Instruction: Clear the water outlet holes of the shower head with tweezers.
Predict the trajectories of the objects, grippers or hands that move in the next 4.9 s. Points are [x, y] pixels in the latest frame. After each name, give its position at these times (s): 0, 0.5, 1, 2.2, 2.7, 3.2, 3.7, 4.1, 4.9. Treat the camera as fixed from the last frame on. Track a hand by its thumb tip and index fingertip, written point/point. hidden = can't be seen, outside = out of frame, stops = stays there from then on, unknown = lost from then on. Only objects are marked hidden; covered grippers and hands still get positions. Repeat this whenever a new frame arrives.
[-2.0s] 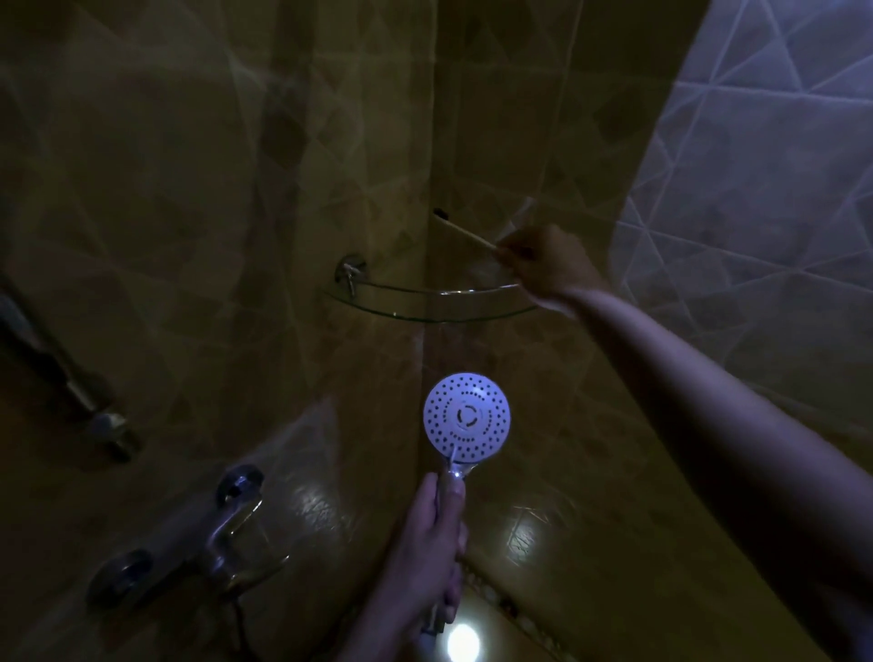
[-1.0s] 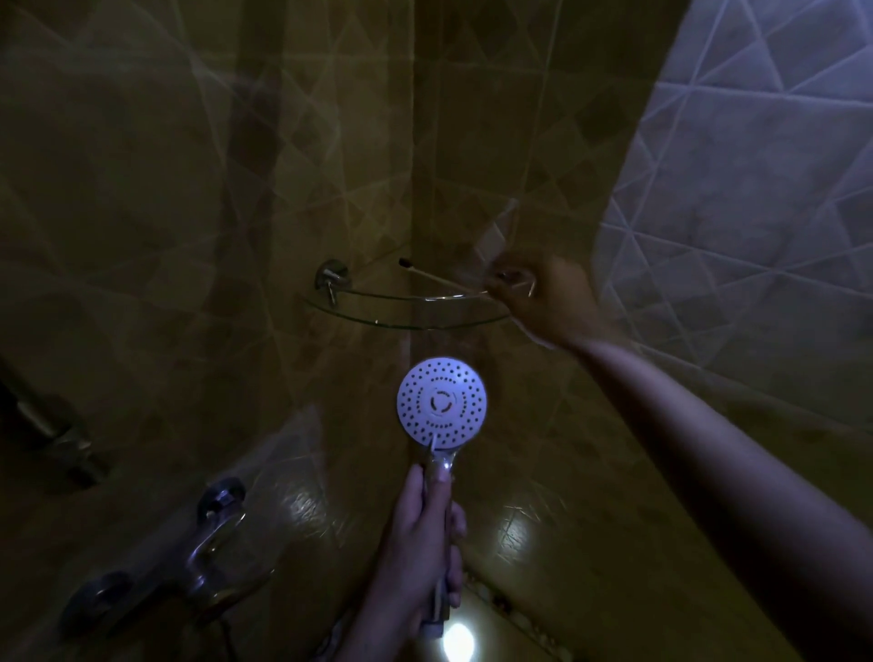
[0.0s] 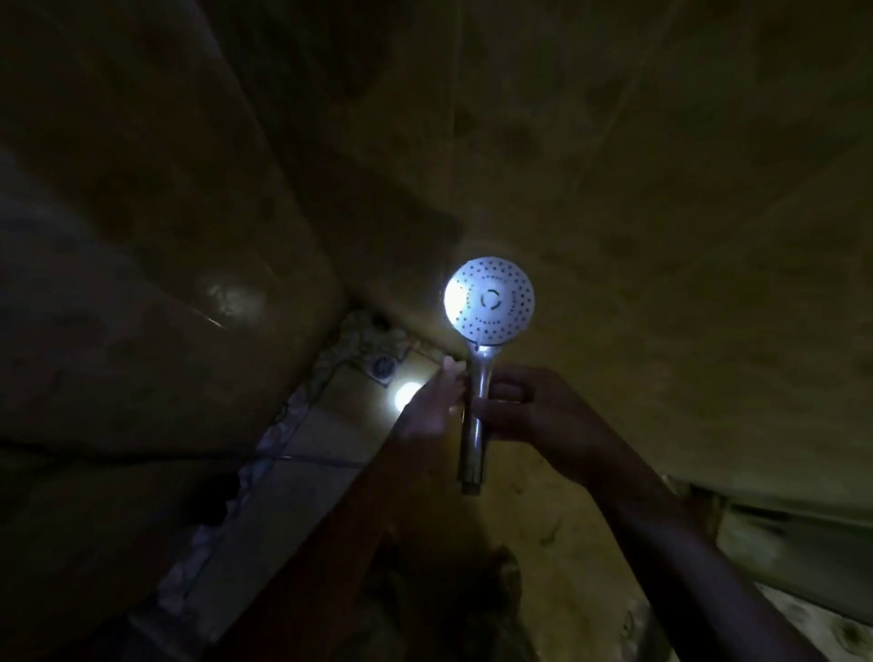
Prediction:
chrome handheld shower head: [484, 344] [470, 431] [471, 453] [302, 342] [237, 319] [257, 305] [279, 301] [288, 308] [321, 304]
flexible metal shower hose: [191, 455] [191, 455] [191, 455] [279, 498] [246, 475] [254, 532] [186, 475] [212, 419] [192, 463]
right hand: [477, 406]/[464, 385] [466, 463]/[458, 448] [469, 481]/[463, 474] [290, 384]/[286, 378] [222, 373]/[207, 368] [248, 357]/[237, 363] [268, 337]/[255, 337] [283, 341]/[265, 343] [310, 332]/[298, 333]

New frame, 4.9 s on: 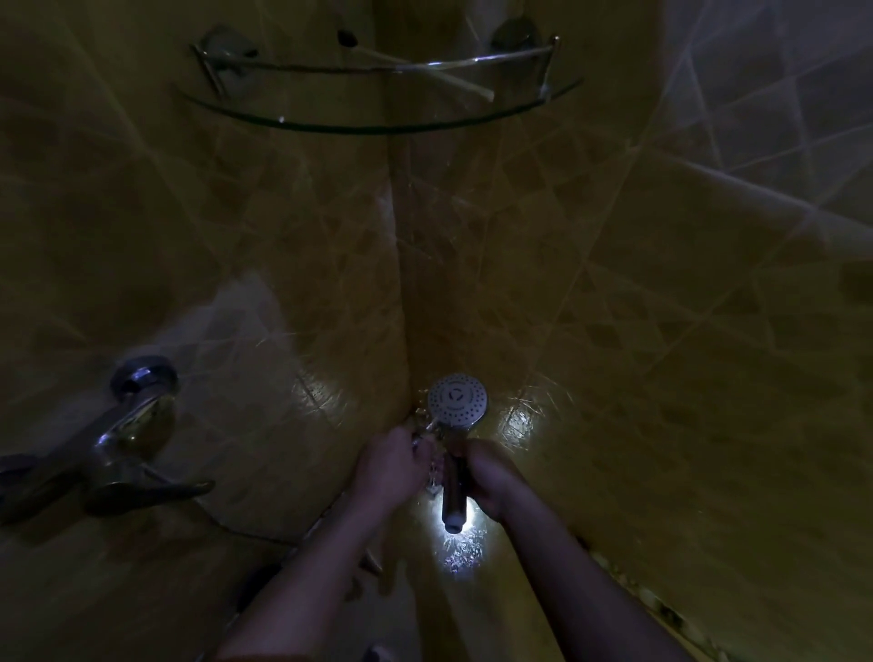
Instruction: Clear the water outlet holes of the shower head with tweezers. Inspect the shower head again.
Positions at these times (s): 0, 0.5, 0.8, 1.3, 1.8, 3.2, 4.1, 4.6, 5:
chrome handheld shower head: [456, 431] [460, 433] [463, 435] [460, 437] [463, 441] [419, 423] [559, 298] outside outside
flexible metal shower hose: [289, 543] [317, 508] [291, 530] [295, 533] [315, 519] [300, 593] [350, 560] [442, 656] outside
chrome faucet lever: [154, 494] [154, 494] [154, 494] [154, 494] [154, 494] [168, 485] [176, 477] stops
left hand: [427, 432]/[422, 440] [442, 436]/[435, 452] [418, 428]/[408, 441] [425, 432]/[419, 438] [443, 446]/[435, 460] [281, 460]/[282, 465] [414, 439]/[412, 457] [688, 520]/[688, 508] outside
right hand: [446, 452]/[435, 450] [449, 454]/[438, 453] [455, 458]/[450, 459] [452, 458]/[444, 459] [454, 462]/[442, 461] [414, 444]/[406, 449] [547, 330]/[543, 316] outside outside

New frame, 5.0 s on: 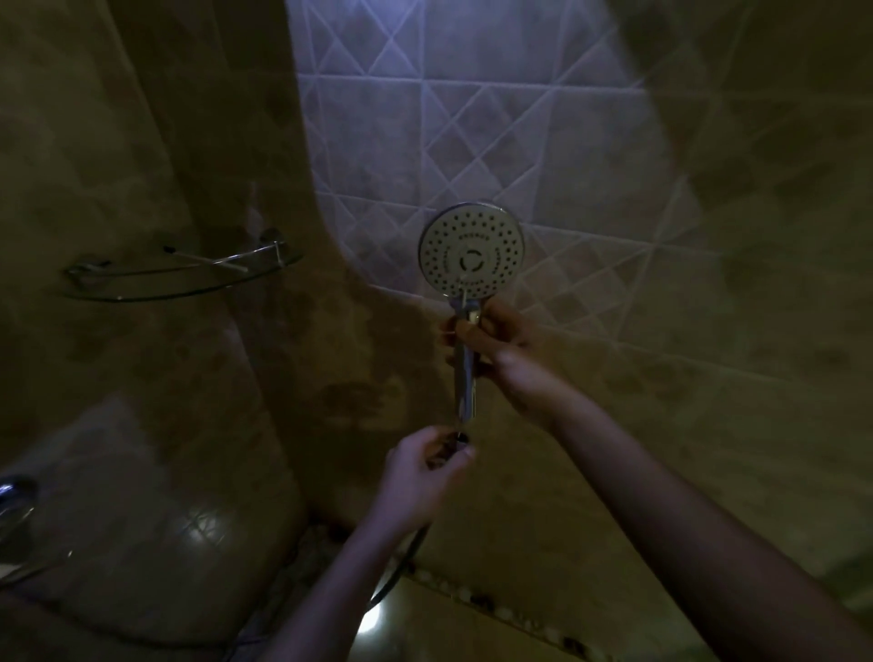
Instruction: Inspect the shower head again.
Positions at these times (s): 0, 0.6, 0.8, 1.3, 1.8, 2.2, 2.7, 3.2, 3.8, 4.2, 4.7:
chrome handheld shower head: [468, 299] [492, 293] [472, 302] [449, 299] [429, 303] [413, 309] [404, 321] [411, 325] [401, 319] [397, 320] [404, 332]
flexible metal shower hose: [232, 643] [370, 608] [349, 641] [301, 651] [293, 617] [286, 632] [292, 607] [288, 634] [291, 625] [287, 632] [288, 647]
left hand: [468, 452]/[470, 440] [476, 439]/[486, 441] [467, 457]/[476, 457] [424, 457]/[434, 457] [411, 448]/[418, 450] [405, 450]/[414, 447] [400, 457]/[410, 452] [399, 461]/[409, 456] [398, 459]/[402, 469] [396, 458]/[404, 465] [394, 470]/[402, 475]
right hand: [458, 327]/[452, 315] [482, 341]/[468, 305] [470, 354]/[449, 318] [439, 351]/[422, 315] [421, 355]/[416, 332] [405, 369]/[411, 349] [389, 381]/[390, 362] [384, 387]/[395, 365] [389, 390]/[386, 354] [388, 387]/[386, 359] [376, 400]/[394, 379]

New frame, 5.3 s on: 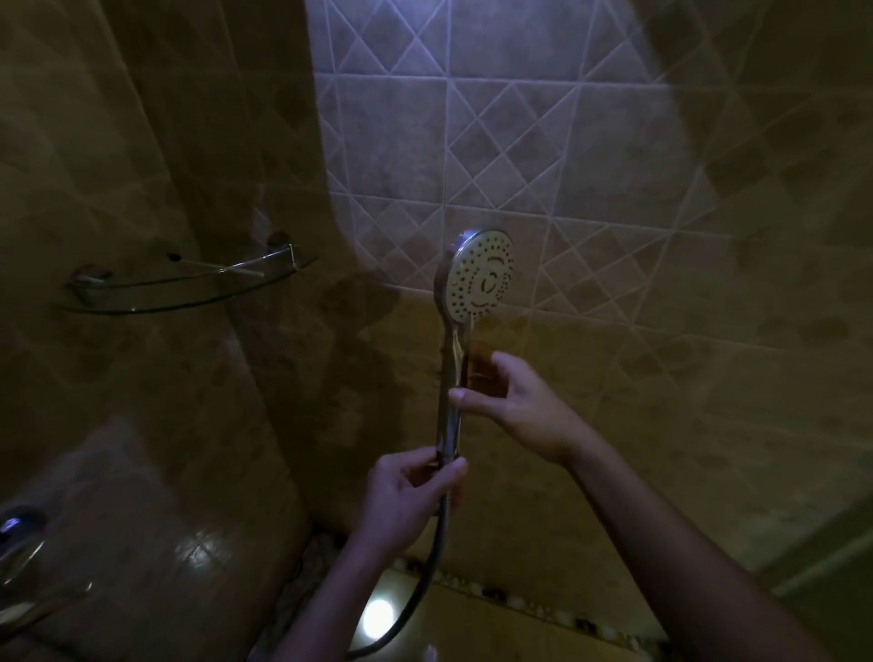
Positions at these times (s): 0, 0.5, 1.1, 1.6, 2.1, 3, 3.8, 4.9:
flexible metal shower hose: [378, 644] [377, 654] [380, 645] [377, 650] [374, 652] [375, 650] outside outside
right hand: [454, 393]/[450, 375] [449, 389]/[448, 361] [454, 385]/[450, 364] [445, 395]/[452, 366] [440, 399]/[452, 365] [442, 384]/[448, 369] [436, 387]/[449, 380] [444, 391]/[449, 373]

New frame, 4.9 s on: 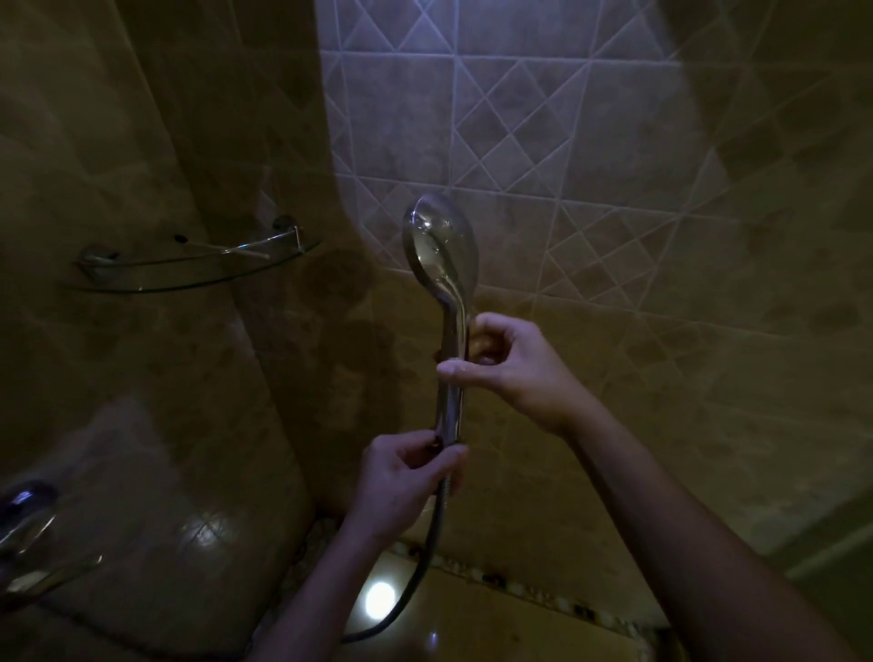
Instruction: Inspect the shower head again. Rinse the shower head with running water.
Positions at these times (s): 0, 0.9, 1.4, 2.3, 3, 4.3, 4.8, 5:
chrome handheld shower head: [454, 303] [477, 313] [429, 313] [294, 386] [333, 413] [331, 402] stops
flexible metal shower hose: [374, 631] [372, 609] [383, 612] [221, 572] [244, 615] [264, 601] [257, 586] [258, 593]
chrome faucet lever: [59, 576] [59, 576] [59, 576] [59, 576] [43, 584] [28, 577] [31, 576] [31, 565]
left hand: [464, 445]/[463, 453] [486, 473]/[470, 475] [469, 455]/[475, 466] [125, 576]/[144, 570] [83, 584]/[88, 574] [78, 577]/[92, 570] [76, 576]/[92, 566] [86, 567]/[90, 558]
right hand: [448, 370]/[452, 353] [437, 316]/[460, 367] [391, 324]/[403, 358] [283, 393]/[282, 410] [323, 418]/[329, 435] [320, 408]/[336, 426] stops

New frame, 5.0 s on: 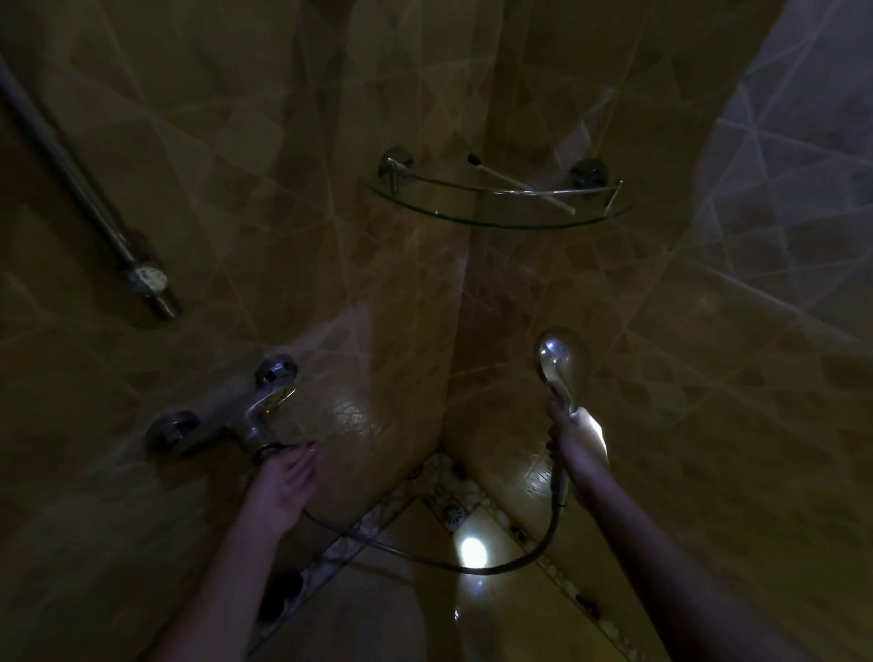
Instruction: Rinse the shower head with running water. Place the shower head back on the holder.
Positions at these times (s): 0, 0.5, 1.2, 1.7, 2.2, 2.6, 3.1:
chrome handheld shower head: [562, 397] [566, 372] outside hidden hidden hidden hidden
flexible metal shower hose: [439, 565] [442, 575] [742, 627] [589, 198] outside outside outside
left hand: [308, 452]/[314, 448] [406, 457]/[413, 446] [686, 328]/[705, 298] unknown
right hand: [547, 399]/[552, 422] [549, 383]/[548, 396] [858, 3]/[779, 96] unknown

